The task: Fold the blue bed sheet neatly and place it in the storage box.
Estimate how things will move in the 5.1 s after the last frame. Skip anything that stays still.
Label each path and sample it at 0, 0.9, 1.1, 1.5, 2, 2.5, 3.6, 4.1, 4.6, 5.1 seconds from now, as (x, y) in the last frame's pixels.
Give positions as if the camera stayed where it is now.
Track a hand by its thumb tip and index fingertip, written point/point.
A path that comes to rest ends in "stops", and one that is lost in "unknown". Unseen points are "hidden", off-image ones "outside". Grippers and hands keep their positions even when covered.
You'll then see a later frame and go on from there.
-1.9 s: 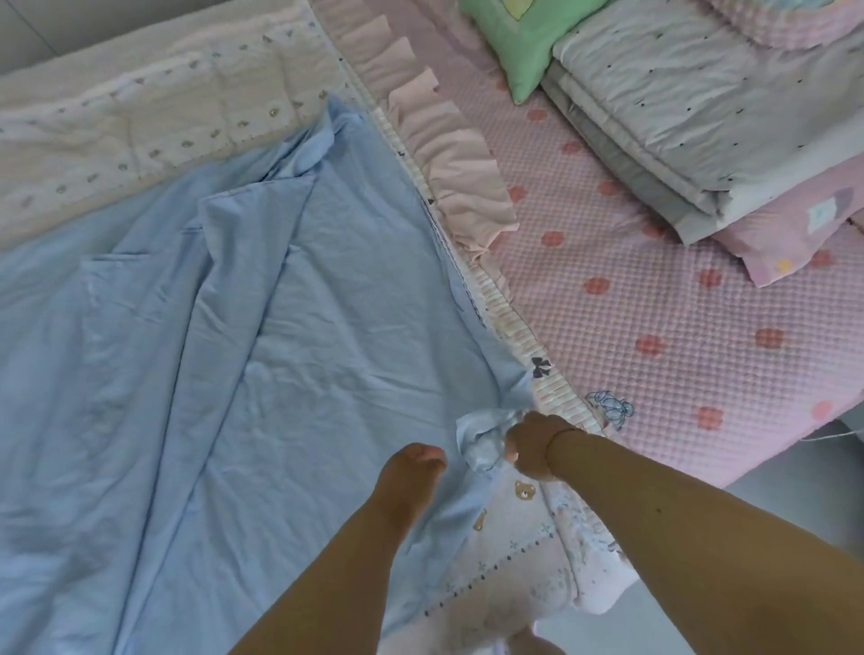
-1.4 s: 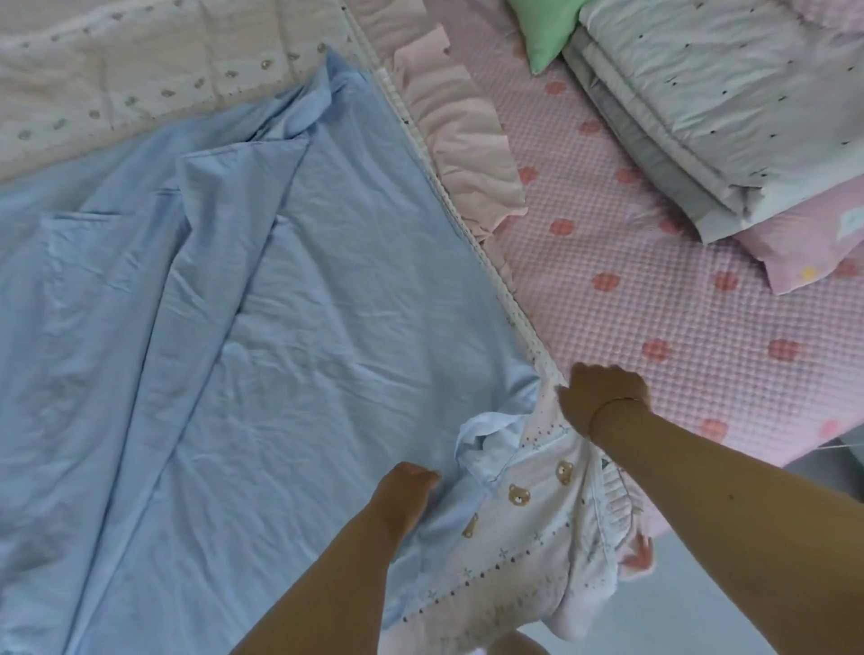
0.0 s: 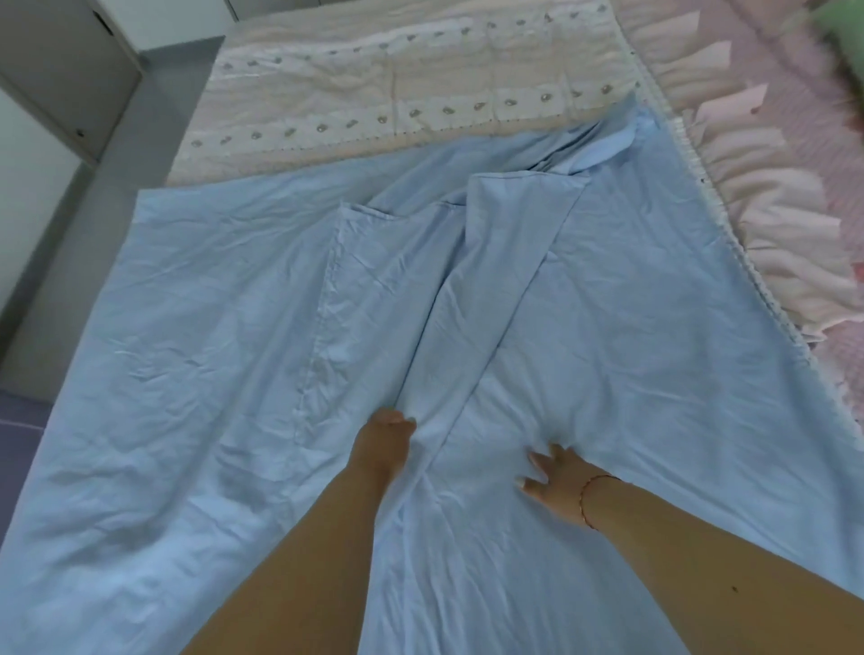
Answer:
light blue bed sheet: (419, 392) (423, 365) (421, 373) (417, 396) (421, 400) (416, 393) (453, 397) (465, 396) (473, 384) (466, 387)
left hand: (409, 420)/(407, 414) (413, 340)/(406, 345) (487, 390)/(486, 387) (619, 540)/(620, 550) (583, 489)/(580, 490) (681, 431)/(644, 424) outside outside outside outside/(832, 621)
right hand: (518, 477)/(531, 445) (509, 472)/(522, 441) (551, 428)/(547, 431) (644, 391)/(625, 429) (639, 431)/(616, 471) (750, 384)/(705, 418) (827, 454)/(857, 461) outside outside outside

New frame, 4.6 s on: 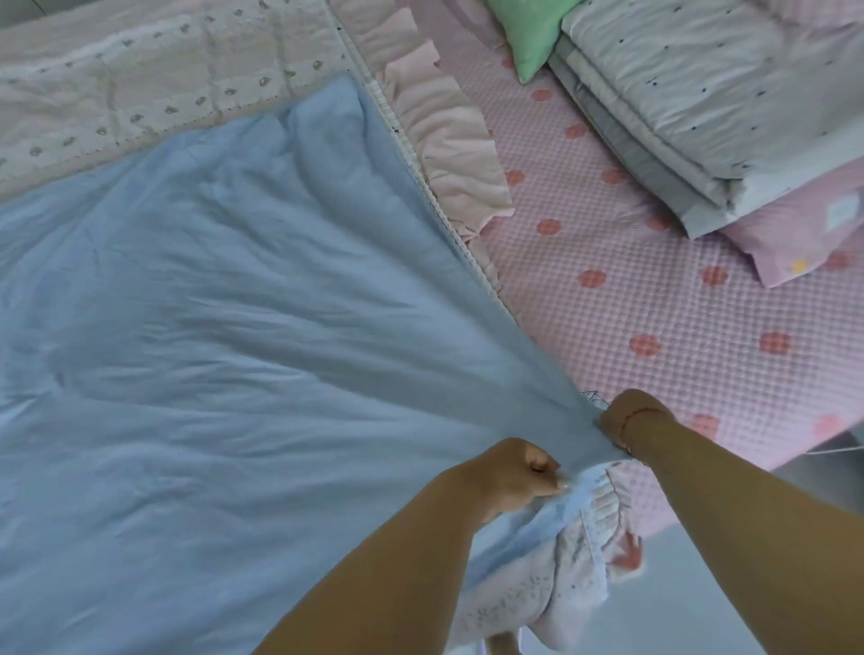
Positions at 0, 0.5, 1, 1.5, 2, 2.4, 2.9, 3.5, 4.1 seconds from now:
light blue bed sheet: (229, 358) (237, 364) (213, 395) stops
left hand: (565, 484)/(562, 490) (483, 447)/(477, 436) (400, 485)/(371, 436) (306, 550)/(294, 513) (185, 597)/(196, 572) outside/(122, 602) outside outside outside
right hand: (606, 419)/(612, 436) (593, 442)/(612, 450) (495, 426)/(516, 394) (393, 507)/(388, 469) (284, 529)/(294, 497) (226, 586)/(228, 558) outside outside outside

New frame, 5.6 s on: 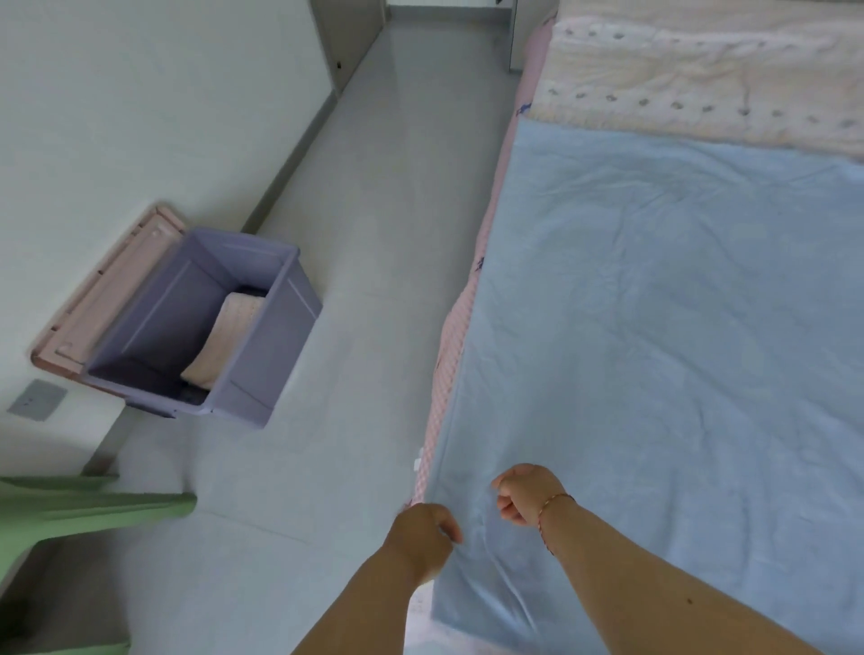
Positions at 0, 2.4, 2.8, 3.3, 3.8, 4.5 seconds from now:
light blue bed sheet: (695, 365) (775, 248) (750, 226) (725, 216) (720, 238) (765, 256)
left hand: (433, 544)/(458, 547) (488, 184)/(509, 174) (526, 113)/(540, 109) (536, 93)/(543, 96) (520, 128)/(527, 126) (592, 101)/(601, 105)
right hand: (511, 496)/(502, 493) (701, 239)/(713, 248) (704, 131)/(710, 135) (682, 100)/(680, 101) (646, 135)/(650, 151) (637, 168)/(628, 170)

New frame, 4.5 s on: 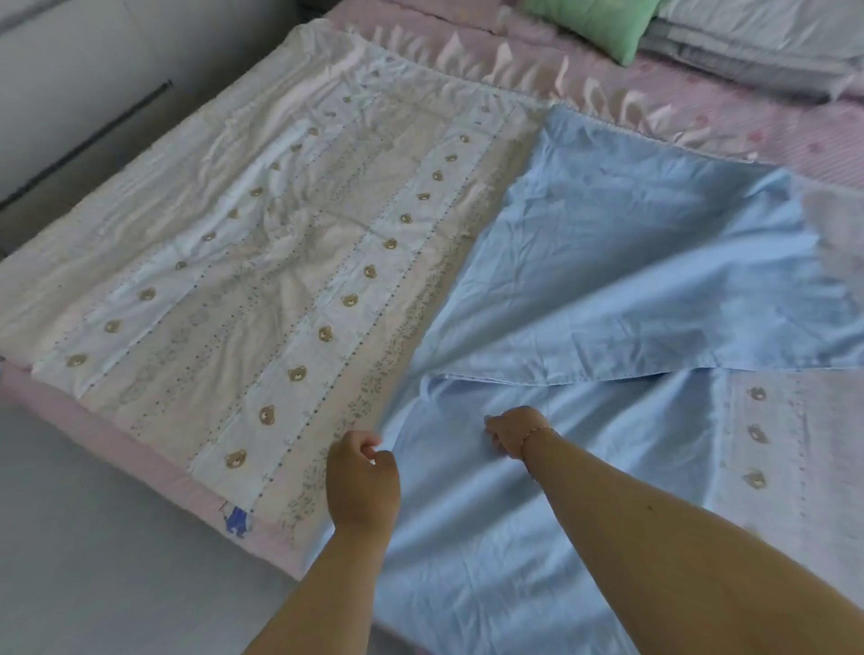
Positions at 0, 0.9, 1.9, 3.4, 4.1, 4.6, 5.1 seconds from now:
light blue bed sheet: (607, 358) (607, 358) (615, 289) (591, 286) (586, 252) (580, 239) (587, 221)
left hand: (369, 457)/(375, 439) (587, 393)/(581, 397) (540, 314)/(536, 305) (538, 290)/(544, 267) (539, 257)/(539, 236) (534, 253)/(536, 231) (531, 252)/(535, 229)
right hand: (484, 421)/(492, 438) (654, 408)/(653, 416) (636, 274)/(640, 279) (639, 247)/(629, 260) (611, 163)/(606, 179) (590, 148)/(582, 151) (555, 141)/(558, 122)

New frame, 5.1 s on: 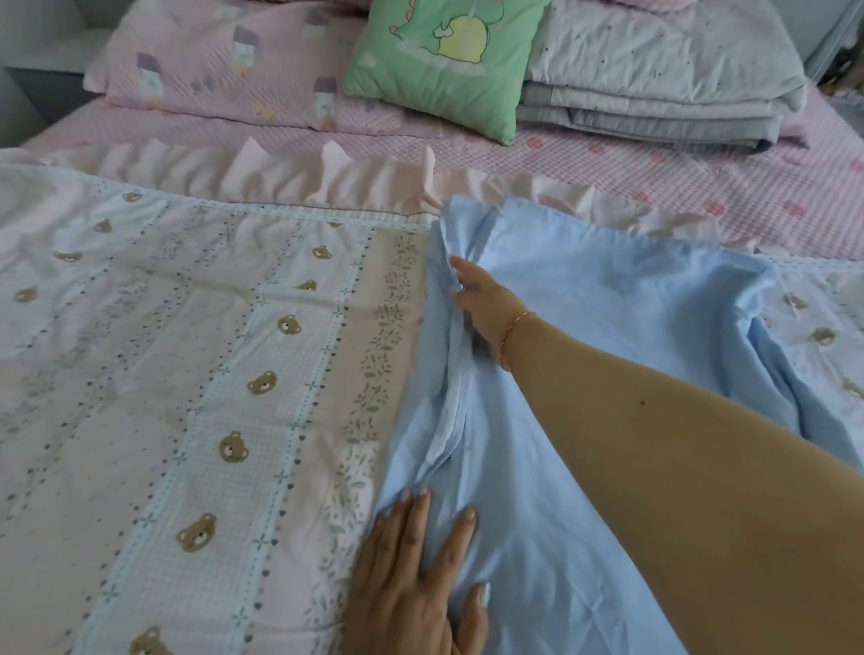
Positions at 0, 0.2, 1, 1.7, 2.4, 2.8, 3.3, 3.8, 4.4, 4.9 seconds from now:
light blue bed sheet: (567, 452) (570, 463) (616, 446) (621, 480) (576, 485) (564, 444) (564, 444) (555, 412) (513, 439) (513, 439)
left hand: (481, 589)/(471, 513) (480, 579)/(470, 507) (468, 475)/(459, 425) (465, 448)/(446, 456) (428, 403)/(418, 362) (562, 438)/(529, 375) (541, 346)/(506, 299) (439, 256)/(427, 271) (494, 279)/(477, 254) (541, 273)/(526, 248)
right hand: (454, 300)/(449, 262) (468, 329)/(460, 298) (489, 426)/(493, 379) (504, 432)/(493, 383) (565, 474)/(579, 418) (739, 422)/(759, 383) (577, 373)/(599, 334) (598, 376)/(608, 350) (603, 371)/(606, 362) (605, 381)/(605, 365)

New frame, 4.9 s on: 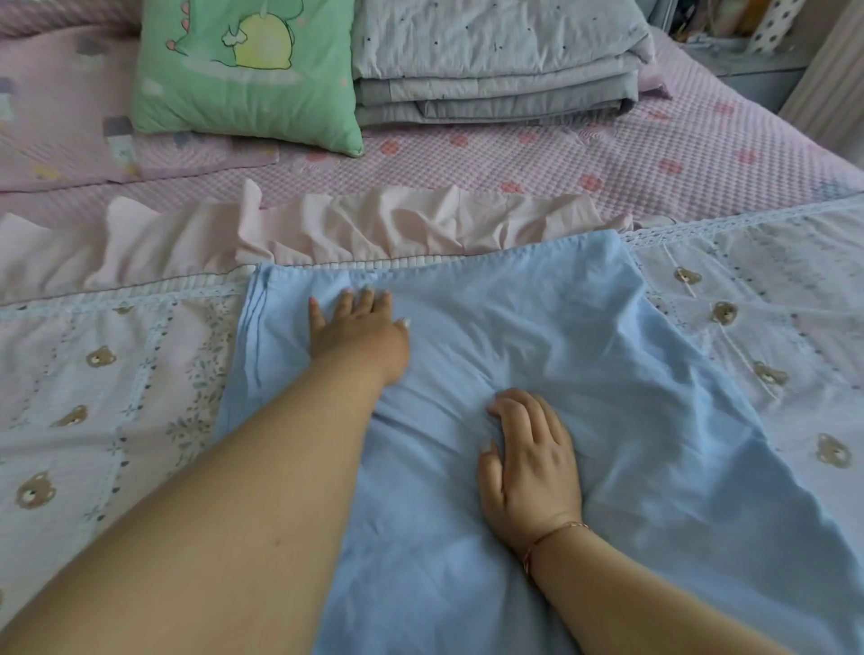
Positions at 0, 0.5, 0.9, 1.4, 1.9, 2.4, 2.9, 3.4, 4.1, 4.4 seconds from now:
light blue bed sheet: (473, 452) (473, 452) (473, 452) (473, 452) (473, 452) (473, 452) outside outside hidden hidden
left hand: (399, 311)/(381, 281) (377, 440)/(306, 398) (368, 438)/(299, 399) (366, 422)/(304, 381) outside/(408, 556) outside unknown
right hand: (490, 445)/(491, 418) (475, 412)/(462, 380) (583, 320)/(612, 281) (503, 505)/(530, 439) (504, 503)/(531, 424) outside unknown

